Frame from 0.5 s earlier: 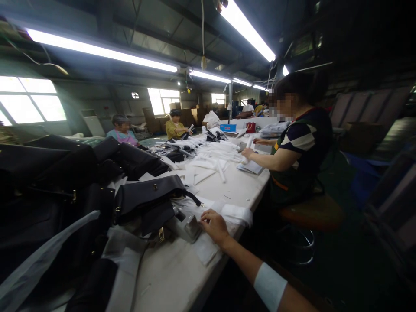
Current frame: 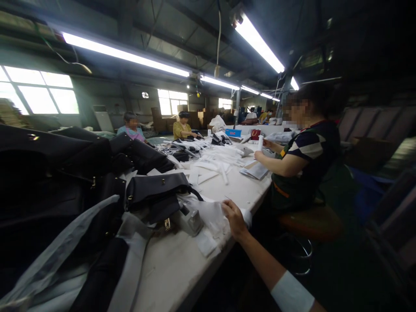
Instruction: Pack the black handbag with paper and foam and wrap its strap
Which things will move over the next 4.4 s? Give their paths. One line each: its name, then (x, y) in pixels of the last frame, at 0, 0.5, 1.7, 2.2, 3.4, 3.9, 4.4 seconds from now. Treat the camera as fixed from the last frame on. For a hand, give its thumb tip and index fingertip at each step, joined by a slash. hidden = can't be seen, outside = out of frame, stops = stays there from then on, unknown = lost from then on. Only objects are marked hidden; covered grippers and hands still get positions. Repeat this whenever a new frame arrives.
black handbag with white wrapping: (107, 269) (107, 269) (134, 259) (136, 266) (127, 254) (122, 252) (132, 250)
clear plastic strap sleeve: (213, 215) (200, 226) hidden hidden outside outside outside
right hand: (221, 203)/(216, 205) (202, 232)/(200, 230) outside outside outside outside outside

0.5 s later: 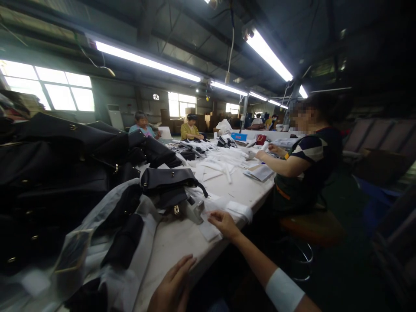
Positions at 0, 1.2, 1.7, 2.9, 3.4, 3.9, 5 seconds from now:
black handbag with white wrapping: (116, 251) (144, 241) (146, 247) (139, 236) (135, 234) (143, 232) (144, 238)
clear plastic strap sleeve: (205, 213) outside outside outside outside outside outside
left hand: (186, 277)/(195, 260) outside outside outside outside outside outside
right hand: (208, 218)/(206, 218) outside outside outside outside outside outside

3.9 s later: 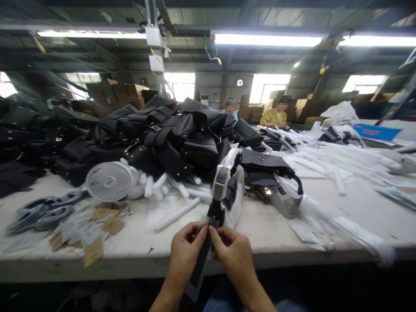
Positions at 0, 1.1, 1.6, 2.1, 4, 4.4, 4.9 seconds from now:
clear plastic strap sleeve: (201, 263) (209, 236) (200, 256) (198, 278) hidden hidden hidden
left hand: (208, 227)/(209, 228) (206, 243)/(212, 234) (195, 270)/(197, 255) (188, 252)/(194, 250) unknown
right hand: (209, 228)/(209, 242) (214, 230)/(208, 245) (213, 229)/(211, 252) (215, 227)/(215, 252) (295, 186)/(294, 191) (303, 200)/(302, 206) (299, 203)/(297, 207)

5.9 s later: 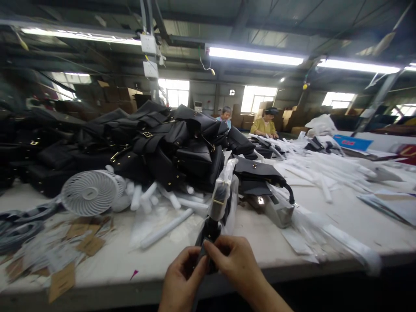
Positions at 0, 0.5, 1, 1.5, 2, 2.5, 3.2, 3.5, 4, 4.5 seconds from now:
black handbag with white wrapping: (221, 212) (222, 212) (221, 214) (222, 212) (220, 216) (223, 207) (217, 216) (218, 220) (218, 226) (219, 221)
clear plastic strap sleeve: (198, 273) (200, 276) (198, 282) (197, 287) (195, 296) outside outside (186, 308) hidden hidden
small piece of clear tape: (205, 244) (209, 253) (209, 256) (207, 259) (205, 263) hidden hidden hidden hidden hidden
left hand: (210, 258)/(210, 257) (209, 261)/(209, 261) (208, 262)/(204, 263) (212, 264)/(206, 276) (207, 268)/(200, 278) (207, 271)/(199, 269) (203, 269)/(199, 278) (204, 269)/(199, 274) (201, 254)/(193, 235) (186, 221)/(181, 204)
right hand: (205, 242)/(211, 261) (215, 255)/(206, 264) (214, 258)/(205, 260) (204, 257)/(199, 266) (205, 267)/(203, 287) (192, 267)/(196, 265) (204, 270)/(205, 270) (219, 277)/(209, 275) (245, 185)/(237, 171) (250, 161)/(247, 171)

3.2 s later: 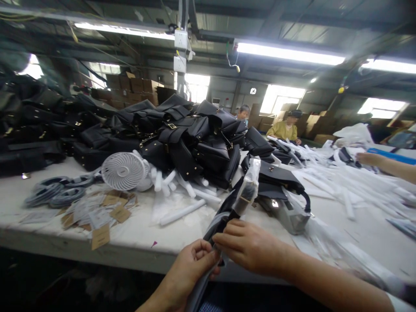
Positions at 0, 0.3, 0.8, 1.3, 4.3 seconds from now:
black handbag with white wrapping: (233, 208) (233, 211) (231, 217) (235, 213) (263, 227)
clear plastic strap sleeve: (202, 284) (203, 275) hidden hidden hidden
left hand: (221, 247)/(213, 255) (220, 248)/(213, 252) (216, 236)/(208, 220) (206, 206)/(201, 191) outside
right hand: (221, 249)/(220, 249) (234, 256)/(224, 254) (262, 185)/(255, 170) (271, 161)/(267, 171) (298, 311)/(290, 304)

